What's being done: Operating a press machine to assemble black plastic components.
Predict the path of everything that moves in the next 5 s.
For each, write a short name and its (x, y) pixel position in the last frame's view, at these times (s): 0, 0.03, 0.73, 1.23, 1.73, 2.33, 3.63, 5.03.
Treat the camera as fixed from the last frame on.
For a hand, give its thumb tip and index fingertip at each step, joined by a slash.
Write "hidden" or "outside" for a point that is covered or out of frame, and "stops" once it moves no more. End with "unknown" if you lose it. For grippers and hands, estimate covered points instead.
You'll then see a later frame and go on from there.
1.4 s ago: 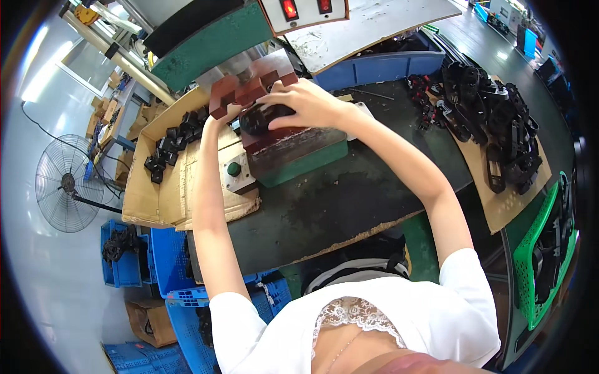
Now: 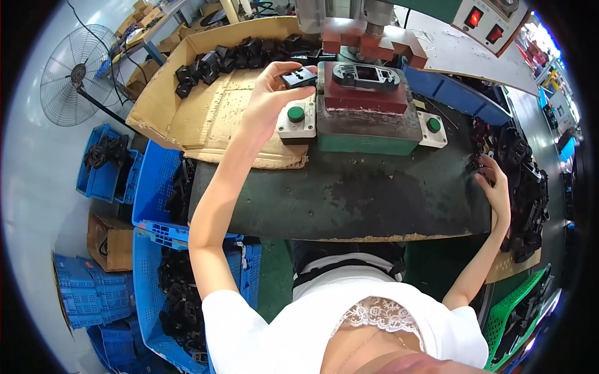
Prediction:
black square socket insert: (299, 78) (299, 77) (363, 68) (360, 69) (362, 70) stops
small red rocker switch: (477, 165) (476, 166) (471, 159) (467, 140) (423, 94) (384, 73) hidden (376, 75)
left hand: (311, 89)/(307, 69) (314, 92)/(307, 68) (365, 81)/(367, 56) (361, 79)/(361, 64) (359, 80)/(358, 68) (325, 89)/(328, 77) (305, 125)/(294, 130) (345, 105)/(344, 64)
right hand: (479, 175)/(483, 158) (476, 175)/(480, 157) (466, 164)/(467, 151) (465, 147)/(466, 128) (425, 101)/(422, 87) (387, 77)/(383, 67) (435, 132)/(435, 121) (488, 149)/(496, 150)

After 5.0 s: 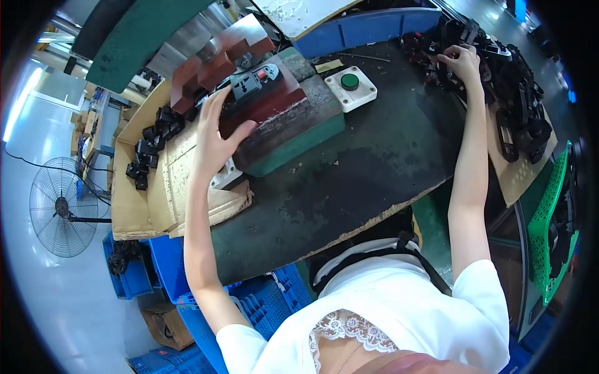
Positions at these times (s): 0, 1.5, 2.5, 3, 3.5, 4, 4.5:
black oval plastic faceplate: (249, 87) (194, 175) hidden hidden hidden hidden hidden
black oval plastic faceplate: hidden (293, 54) (265, 65) (249, 90) stops
black square socket insert: (246, 86) (192, 176) hidden hidden hidden hidden hidden
small red rocker switch: (263, 75) (212, 157) hidden hidden hidden hidden hidden
left hand: (252, 124)/(227, 88) (204, 189)/(170, 173) (153, 203)/(141, 198) (214, 105)/(205, 90) (211, 92)/(208, 112) (207, 103)/(201, 114) (210, 109)/(200, 107)
right hand: (439, 58)/(449, 54) (301, 28)/(298, 36) (270, 53)/(265, 45) (243, 86)/(234, 77) (345, 36)/(334, 30) (418, 36)/(417, 32) (403, 50)/(401, 41)

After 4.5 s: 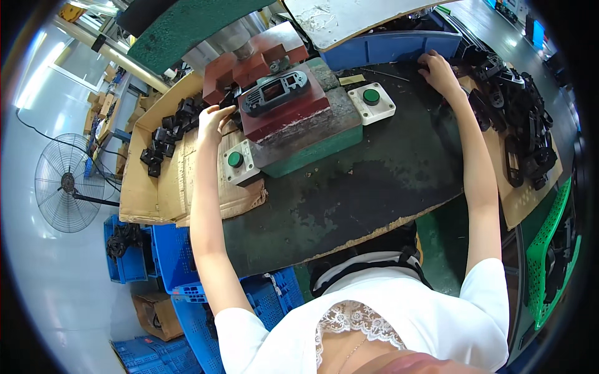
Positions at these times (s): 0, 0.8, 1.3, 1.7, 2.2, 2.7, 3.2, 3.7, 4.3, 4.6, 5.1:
black oval plastic faceplate: (276, 93) (276, 93) (276, 93) (276, 93) (276, 93) (276, 93) (276, 93) (276, 93) (276, 93) (277, 88) (161, 203)
black oval plastic faceplate: hidden hidden hidden hidden hidden hidden hidden hidden (474, 100) (470, 100) (364, 44)
black square socket insert: (227, 101) (210, 112) (241, 93) (271, 82) (275, 85) (275, 87) (275, 87) (275, 87) (275, 87) (277, 86) (161, 204)
small red rocker switch: (424, 64) (417, 50) (415, 47) (338, 55) (294, 75) (293, 78) (293, 78) (293, 78) (293, 78) (294, 76) (166, 187)
left hand: (231, 106)/(222, 103) (230, 117)/(211, 102) (248, 101)/(230, 80) (279, 93)/(268, 77) (271, 104)/(270, 85) (238, 170)/(238, 162) (242, 167)/(238, 159) (244, 171)/(233, 173) (263, 108)/(249, 93) (280, 107)/(265, 83) (171, 213)/(149, 204)
right hand: (423, 70)/(421, 61) (416, 55)/(413, 43) (414, 52)/(416, 45) (349, 62)/(346, 55) (297, 77)/(292, 69) (343, 69)/(334, 62) (387, 101)/(377, 91) (389, 97)/(386, 96) (477, 109)/(479, 91) (473, 91)/(470, 81) (410, 42)/(390, 17)

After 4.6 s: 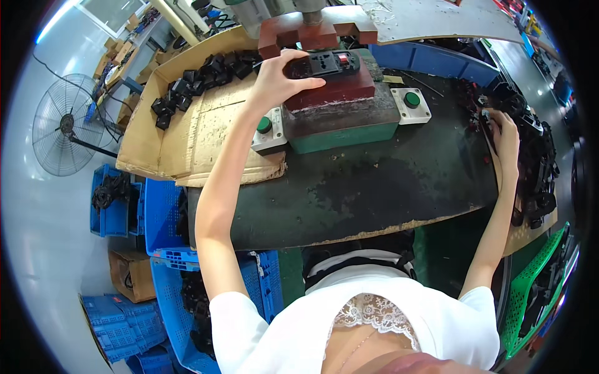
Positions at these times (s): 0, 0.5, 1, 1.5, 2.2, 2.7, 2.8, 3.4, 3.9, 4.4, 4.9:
black oval plastic faceplate: (322, 65) (169, 155) hidden hidden hidden hidden hidden hidden hidden hidden hidden
black oval plastic faceplate: (490, 129) (416, 50) (347, 59) (346, 64) (322, 69) stops
black square socket insert: (323, 64) (168, 156) hidden hidden hidden hidden hidden hidden hidden hidden hidden
black square socket insert: hidden (270, 87) (270, 87) (270, 87) (275, 86) (264, 97) (261, 99) (244, 70) (295, 63) (313, 62) (323, 63)
small red rocker switch: (343, 59) (179, 138) hidden hidden hidden hidden hidden hidden hidden hidden hidden
small red rocker switch: hidden hidden hidden hidden hidden hidden hidden (453, 98) (402, 54) (339, 59) (344, 59)
left hand: (320, 85)/(308, 58) (176, 169)/(154, 154) (155, 223)/(135, 224) (162, 171)/(154, 163) (279, 88)/(269, 87) (263, 105)/(259, 89) (262, 106)/(258, 89) (244, 71)/(249, 60) (310, 62)/(306, 45) (318, 71)/(309, 50) (319, 77)/(321, 60)
right hand: (495, 122)/(494, 112) (458, 62)/(444, 35) (372, 47)/(363, 33) (362, 74)/(354, 47) (363, 83)/(348, 53) (481, 93)/(481, 87) (480, 99)/(479, 96) (450, 103)/(451, 90) (405, 62)/(405, 56) (344, 61)/(340, 52) (348, 63)/(344, 53)

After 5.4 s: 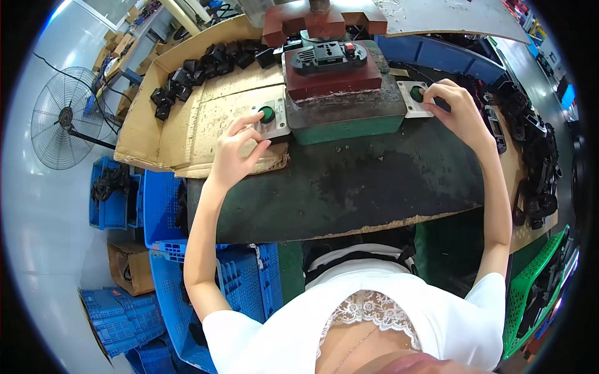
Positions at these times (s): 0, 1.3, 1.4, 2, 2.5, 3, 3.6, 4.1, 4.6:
black oval plastic faceplate: (328, 57) (334, 57) (332, 57) (190, 160) (159, 204) hidden hidden hidden hidden
black oval plastic faceplate: hidden hidden hidden hidden (492, 87) (319, 59) (328, 59) stops
black square socket insert: (328, 52) (332, 53) (330, 54) (184, 163) (160, 203) hidden hidden hidden hidden
black square socket insert: hidden hidden hidden hidden hidden hidden hidden (248, 54) (216, 58)
small red rocker switch: (350, 49) (352, 51) (349, 51) (200, 151) (166, 190) hidden hidden hidden hidden
left hand: (264, 141)/(259, 139) (320, 75)/(305, 46) (329, 76)/(314, 45) (189, 174)/(170, 152) (171, 211)/(150, 198) (171, 172)/(166, 166) (263, 64)/(252, 60) (256, 53)/(251, 51) (209, 42)/(215, 42)
right hand: (430, 105)/(432, 99) (494, 102)/(504, 98) (491, 110)/(502, 110) (484, 128)/(487, 101) (497, 96)/(491, 70) (337, 71)/(309, 61) (443, 61)/(437, 49) (468, 104)/(462, 101) (460, 129)/(453, 113)

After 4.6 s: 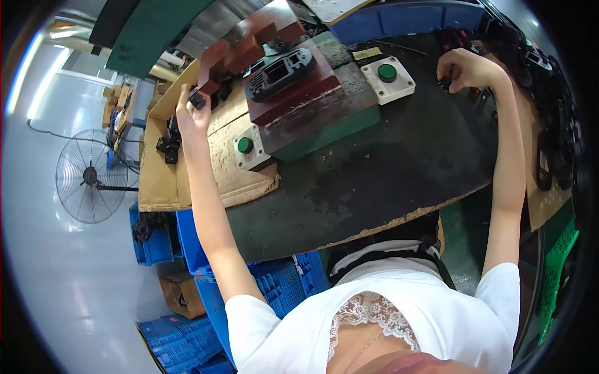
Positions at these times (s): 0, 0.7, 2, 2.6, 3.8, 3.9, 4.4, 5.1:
black oval plastic faceplate: (280, 76) (280, 76) (280, 76) (280, 76) (279, 74) (276, 75) (198, 172) hidden
black oval plastic faceplate: hidden hidden hidden hidden (504, 40) (504, 43) (376, 19) (282, 70)
black square socket insert: (197, 99) (276, 68) (279, 67) (279, 67) (280, 70) (279, 72) (199, 174) hidden
small red rocker switch: (446, 83) (302, 45) (296, 55) (296, 55) (298, 58) (294, 56) (201, 159) hidden
left hand: (186, 88)/(192, 85) (281, 76)/(268, 59) (263, 96)/(256, 78) (251, 148)/(241, 136) (284, 91)/(270, 69) (283, 94)/(263, 68) (217, 186)/(183, 175) (179, 232)/(168, 231)
right hand: (457, 92)/(444, 77) (308, 50)/(299, 37) (342, 48)/(330, 39) (391, 76)/(377, 57) (512, 44)/(517, 42) (511, 34)/(512, 36) outside/(391, 8) (294, 68)/(274, 49)

